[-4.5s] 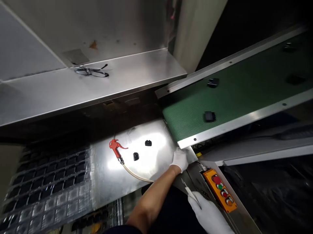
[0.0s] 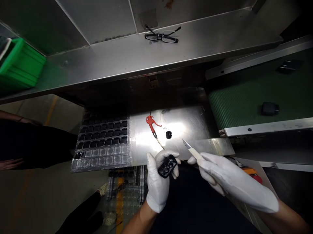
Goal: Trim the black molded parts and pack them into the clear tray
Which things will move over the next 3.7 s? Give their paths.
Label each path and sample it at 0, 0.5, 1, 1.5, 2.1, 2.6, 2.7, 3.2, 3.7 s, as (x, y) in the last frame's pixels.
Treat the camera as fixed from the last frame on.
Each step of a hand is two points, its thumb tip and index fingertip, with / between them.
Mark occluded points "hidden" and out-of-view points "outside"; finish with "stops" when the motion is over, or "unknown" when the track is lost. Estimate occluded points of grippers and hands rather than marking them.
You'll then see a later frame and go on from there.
trimming knife: (194, 152) (186, 153) (183, 137) (182, 135) stops
black molded part: (167, 166) (164, 165) (167, 168) (147, 168) (138, 163) (135, 165) (134, 165) (131, 163) (136, 157)
black molded part: (169, 135) (169, 135) (169, 135) (164, 136) (150, 156) (137, 161) (136, 160) (134, 159) (157, 142)
left hand: (148, 153)/(176, 157) (152, 152)/(173, 155) (171, 167)/(166, 158) (149, 164)/(150, 160) (144, 161)/(145, 159) (151, 171)/(148, 162) (150, 170)/(146, 160) (149, 169)/(145, 165) (140, 157)/(141, 152)
right hand: (196, 158)/(188, 163) (186, 156)/(188, 168) (185, 140)/(184, 141) (165, 138)/(167, 132) (157, 147)/(151, 148) (152, 150)/(144, 156) (151, 150)/(143, 155) (151, 147)/(141, 155) (162, 136)/(159, 140)

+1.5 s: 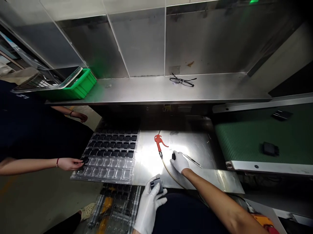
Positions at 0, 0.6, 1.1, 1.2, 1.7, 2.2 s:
black molded part: (156, 186) (152, 177) (150, 178) (150, 178) (149, 175) (152, 170)
black molded part: (174, 156) (172, 169) (167, 169) (166, 169) (164, 167) (173, 159)
left hand: (160, 182)/(159, 178) (158, 176)/(158, 174) (165, 187)/(164, 177) (163, 186)/(161, 175) (165, 184)/(163, 179) (155, 171)/(156, 167)
right hand: (173, 159)/(175, 153) (171, 165)/(165, 165) (167, 166)/(160, 170) (167, 166)/(160, 169) (167, 164)/(158, 168) (174, 156)/(170, 159)

